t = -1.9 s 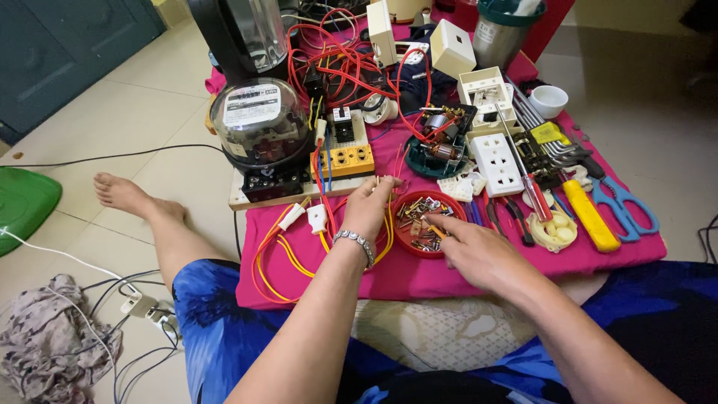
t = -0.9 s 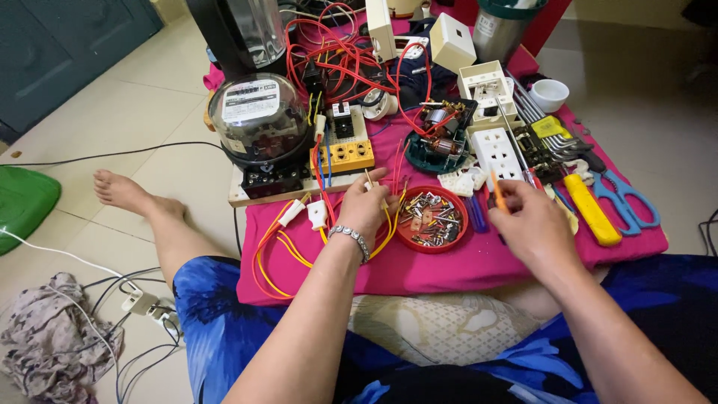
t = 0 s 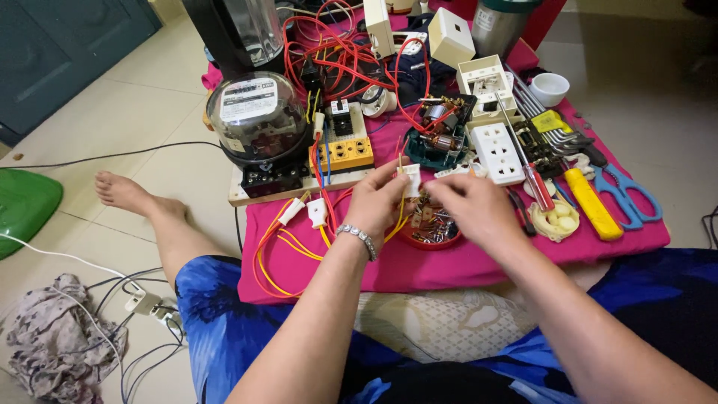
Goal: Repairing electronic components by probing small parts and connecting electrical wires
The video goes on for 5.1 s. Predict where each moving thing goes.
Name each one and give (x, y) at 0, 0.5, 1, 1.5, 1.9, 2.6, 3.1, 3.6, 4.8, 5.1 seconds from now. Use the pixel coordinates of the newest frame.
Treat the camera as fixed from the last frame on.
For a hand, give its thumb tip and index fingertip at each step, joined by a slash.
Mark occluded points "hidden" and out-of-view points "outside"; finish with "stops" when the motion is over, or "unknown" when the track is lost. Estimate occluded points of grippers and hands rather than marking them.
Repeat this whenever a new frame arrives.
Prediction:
long red-handled screwdriver: (527, 168) (527, 168) (527, 168) (521, 163) (539, 157) (464, 228) (464, 229) (463, 229) (473, 223) (469, 222)
small white socket piece: (409, 180) (438, 171) hidden hidden hidden hidden hidden hidden hidden hidden
red and yellow wires: (395, 228) (339, 215) (387, 221) (385, 215) (382, 222) (383, 222) (382, 222) (381, 223) (385, 217) (385, 216)
left hand: (408, 175)/(404, 159) (422, 190)/(414, 182) (401, 173)/(398, 172) (390, 180)/(392, 171) (383, 182)/(389, 178) (382, 182)/(388, 185) (388, 184)/(389, 185) (390, 185)/(391, 185) (385, 185)/(390, 187) (384, 185)/(390, 188)
right hand: (434, 187)/(433, 189) (447, 182)/(454, 181) (472, 157)/(484, 158) (523, 170)/(537, 166) (555, 168)/(550, 165) (496, 253)/(485, 243) (496, 256)/(487, 241) (493, 257)/(485, 242) (500, 249)/(492, 224) (502, 240)/(489, 229)

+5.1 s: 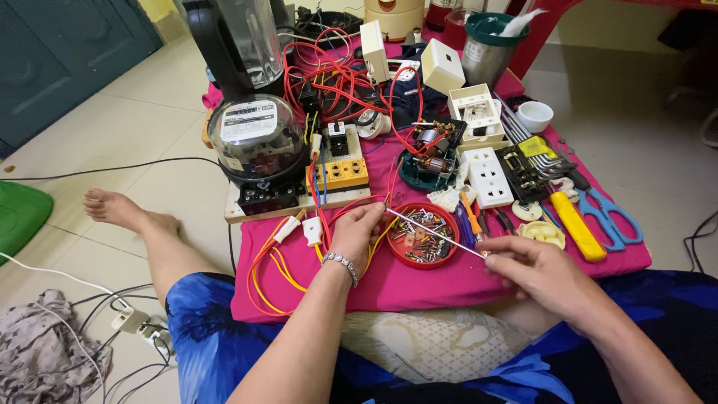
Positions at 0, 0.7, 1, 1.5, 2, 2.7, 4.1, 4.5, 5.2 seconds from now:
long red-handled screwdriver: (460, 245) (459, 244) (461, 245) (461, 245) (461, 251) (459, 250) (458, 249) (460, 249) (478, 224)
red and yellow wires: (379, 237) (379, 236) (379, 237) (378, 239) (377, 239) (376, 239) (377, 239) (377, 239) (333, 235)
left hand: (379, 207)/(385, 209) (380, 207)/(384, 208) (380, 208)/(385, 210) (382, 207)/(386, 207) (378, 207)/(383, 210) (377, 205)/(381, 207) (378, 207)/(382, 210) (380, 209)/(385, 210) (395, 212)/(394, 211)
right hand: (492, 263)/(479, 251) (491, 260)/(479, 250) (489, 272)/(481, 246) (492, 280)/(481, 253) (481, 277)/(487, 260) (489, 261)/(489, 285) (485, 271)/(487, 272) (490, 269)/(489, 273) (506, 253)/(496, 261)

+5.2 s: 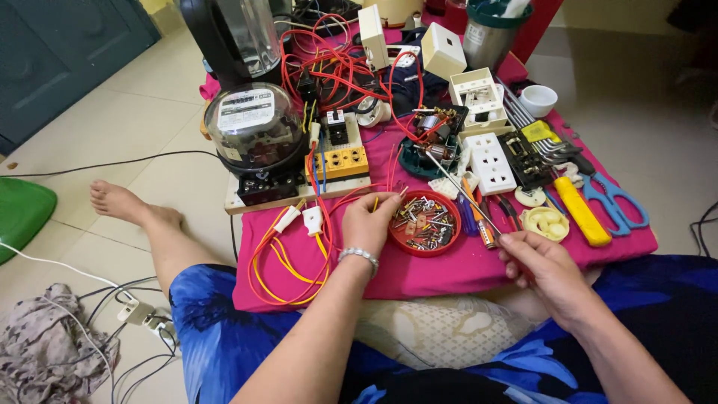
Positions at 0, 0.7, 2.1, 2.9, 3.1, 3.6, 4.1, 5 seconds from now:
long red-handled screwdriver: (480, 211) (476, 215) (453, 235) (456, 233) (454, 234) (455, 235) stops
red and yellow wires: (334, 224) (337, 228) (367, 245) stops
left hand: (396, 200)/(395, 199) (401, 209)/(394, 207) (375, 193)/(374, 194) (377, 192)/(375, 193) (377, 192)/(374, 193) (378, 193)/(375, 194) (380, 194)/(376, 196) (382, 187)/(377, 192)
right hand: (508, 240)/(498, 248) (504, 240)/(497, 250) (483, 252)/(477, 248) (479, 257)/(475, 238) (482, 249)/(473, 252) (482, 259)/(477, 243) (480, 260)/(476, 240) (481, 262)/(480, 231)

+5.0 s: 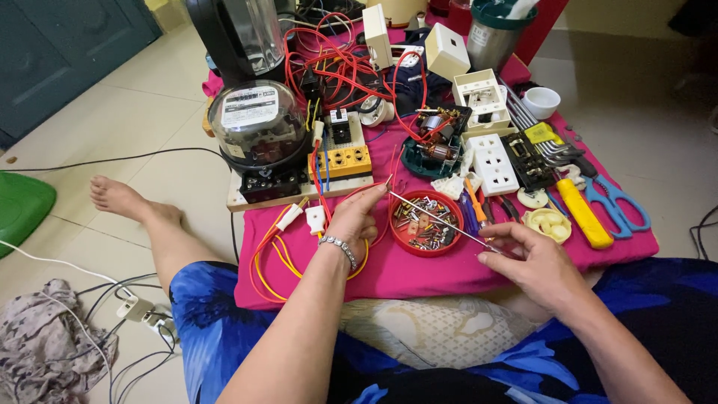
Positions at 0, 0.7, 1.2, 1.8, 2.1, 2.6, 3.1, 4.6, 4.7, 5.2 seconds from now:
long red-handled screwdriver: (462, 232) (463, 236) (464, 235) (464, 234) (463, 234) (463, 235) (463, 235) (470, 188) stops
red and yellow wires: (367, 247) (367, 248) (367, 248) (367, 248) (367, 247) (368, 247) (368, 247) (370, 242) (370, 200) (344, 220)
left hand: (385, 186)/(380, 191) (385, 192)/(379, 194) (384, 193)/(380, 194) (384, 194)/(379, 196) (384, 193)/(379, 196) (386, 193)/(380, 196) (386, 194)/(379, 196) (401, 195)/(390, 192) (404, 199)/(393, 195) (419, 204)/(417, 194)
right hand: (483, 262)/(482, 231) (481, 262)/(489, 241) (486, 264)/(498, 245) (486, 265)/(497, 248) (492, 249)/(494, 259) (489, 256)/(489, 249) (491, 254)/(488, 254) (500, 203)/(490, 223) stops

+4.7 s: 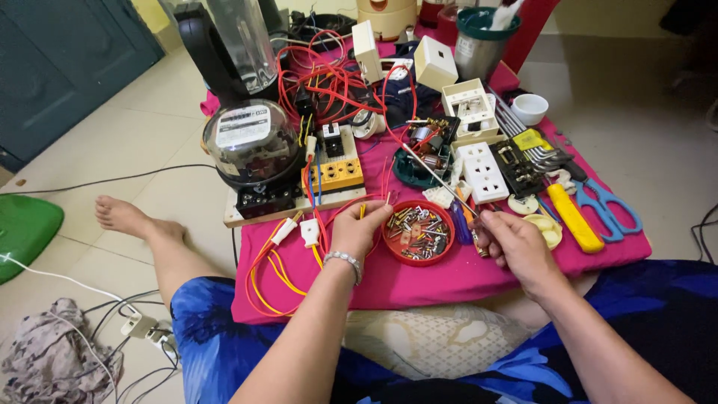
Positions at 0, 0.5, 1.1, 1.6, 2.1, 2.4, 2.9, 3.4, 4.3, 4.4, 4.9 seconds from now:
white two-pin plug: (310, 231) (310, 231) (310, 231) (310, 231) (310, 231) (310, 231) hidden hidden (372, 175) (384, 182) (378, 190)
red and yellow wires: (361, 213) (336, 234) (373, 235) (371, 232) (373, 204) (374, 214) (367, 230) (367, 230) (370, 229) (379, 233) (373, 236)
left hand: (394, 210)/(384, 207) (408, 215)/(406, 206) (375, 216)/(368, 202) (361, 257)/(354, 250) (367, 210)/(368, 206) (368, 225)/(368, 222) (312, 222)/(295, 221) (318, 226)/(297, 225) (383, 186)/(368, 173) (389, 190)/(380, 176) (380, 200)/(373, 193)

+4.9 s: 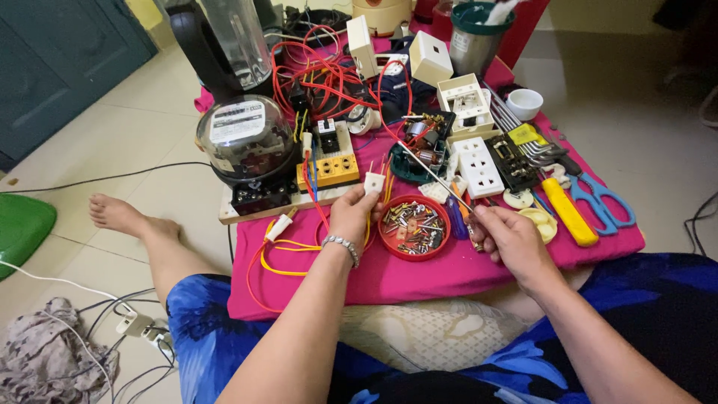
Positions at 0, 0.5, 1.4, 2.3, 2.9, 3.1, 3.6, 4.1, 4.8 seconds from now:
long red-handled screwdriver: (455, 195) (448, 230) (446, 236) (446, 242) (441, 233) stops
red and yellow wires: (369, 230) (369, 234) (315, 246) stops
right hand: (480, 209)/(470, 223) (468, 247)/(461, 237) (467, 241)/(458, 243) (473, 245)/(445, 246) (459, 253)/(449, 242) (462, 253)/(457, 240) (472, 247)/(464, 244) (467, 259)/(464, 241) (470, 248)/(460, 240)

